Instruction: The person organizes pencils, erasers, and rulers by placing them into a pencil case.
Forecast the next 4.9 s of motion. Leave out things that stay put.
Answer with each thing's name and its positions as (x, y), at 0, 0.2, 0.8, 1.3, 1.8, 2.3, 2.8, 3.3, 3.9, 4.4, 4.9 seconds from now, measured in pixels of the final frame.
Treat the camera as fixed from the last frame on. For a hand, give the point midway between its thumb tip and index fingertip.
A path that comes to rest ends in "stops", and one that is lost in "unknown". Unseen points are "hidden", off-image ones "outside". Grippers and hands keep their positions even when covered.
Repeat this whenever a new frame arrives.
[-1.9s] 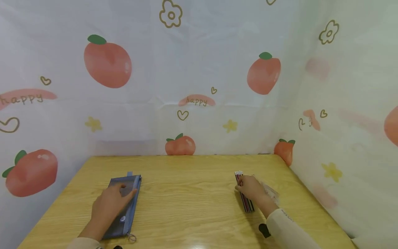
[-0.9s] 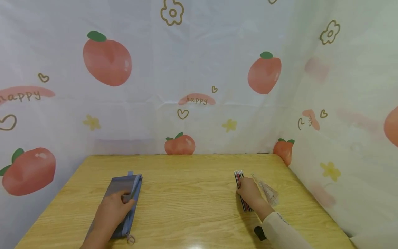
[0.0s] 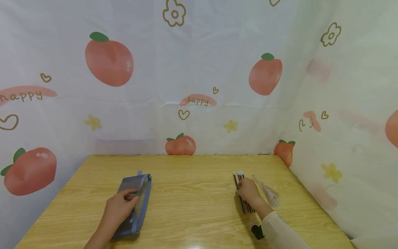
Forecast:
blue mesh pencil case: (133, 205) (134, 204) (141, 204) (149, 203) (156, 201) (161, 199) (164, 198) (168, 197) (175, 198) (178, 197) (181, 199)
blue pencil: (239, 193) (239, 192) (234, 191) (225, 192) (218, 193) (211, 195) (202, 195) (198, 195) (195, 198) stops
left hand: (134, 196) (135, 196) (141, 195) (148, 194) (156, 193) (161, 192) (165, 190) (170, 189) (178, 190) (181, 190) (184, 191)
right hand: (236, 194) (236, 188) (232, 187) (224, 190) (216, 191) (210, 192) (201, 193) (195, 192) (192, 195) stops

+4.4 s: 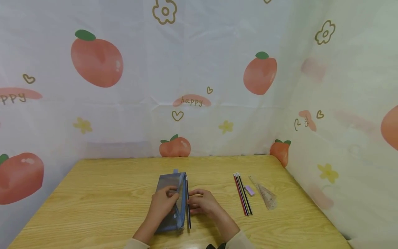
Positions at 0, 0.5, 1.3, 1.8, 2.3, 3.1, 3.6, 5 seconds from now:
red pencil: (240, 194) (240, 194) (240, 194) (240, 194) (240, 194) (235, 188) (230, 193) (216, 193)
right hand: (185, 199) (185, 199) (185, 198) (188, 197) (234, 190) (237, 193) (229, 193) (215, 190)

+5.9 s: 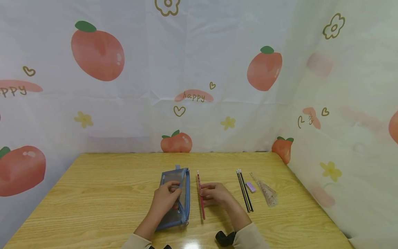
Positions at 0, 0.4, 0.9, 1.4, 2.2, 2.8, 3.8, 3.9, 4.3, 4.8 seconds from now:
red pencil: (201, 195) (197, 197) (194, 198) (191, 197) (190, 198) hidden hidden hidden hidden hidden
right hand: (199, 192) (194, 193) (191, 194) (188, 193) (188, 193) (190, 192) (243, 188) (243, 187) (242, 189) (234, 190)

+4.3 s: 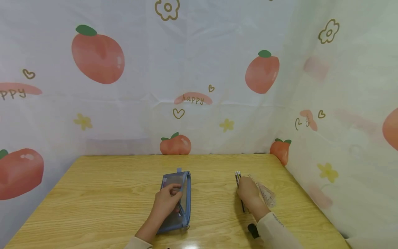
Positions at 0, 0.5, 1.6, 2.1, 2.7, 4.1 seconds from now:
black striped pencil: (239, 192) (236, 192) (210, 197) (201, 201) (194, 200) hidden
right hand: (241, 191) (233, 192) (208, 195) (198, 199) (191, 198) (210, 189)

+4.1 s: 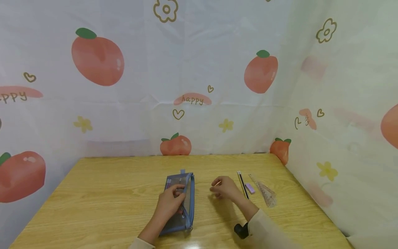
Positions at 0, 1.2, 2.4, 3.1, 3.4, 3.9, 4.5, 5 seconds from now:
yellow pencil: (244, 192) (244, 192) (235, 193) (218, 196) (210, 199) (201, 204) (197, 204) (194, 202)
right hand: (210, 189) (243, 187) (232, 191) (216, 191) (208, 195) (200, 199) (193, 199) (191, 197)

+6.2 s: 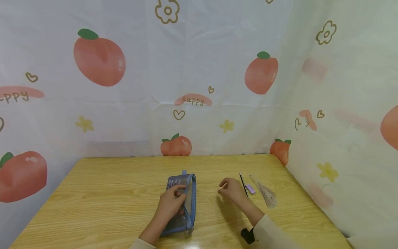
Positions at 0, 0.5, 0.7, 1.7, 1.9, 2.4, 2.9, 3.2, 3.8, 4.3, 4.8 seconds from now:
dark green pencil: (246, 192) (246, 192) (246, 192) (228, 195) (223, 197) (211, 202) (204, 205) (201, 204) (195, 203) (191, 203) hidden
right hand: (217, 191) (247, 194) (246, 193) (226, 196) (221, 197) (209, 202) (201, 205) (198, 203) (192, 201) (190, 201) (219, 186)

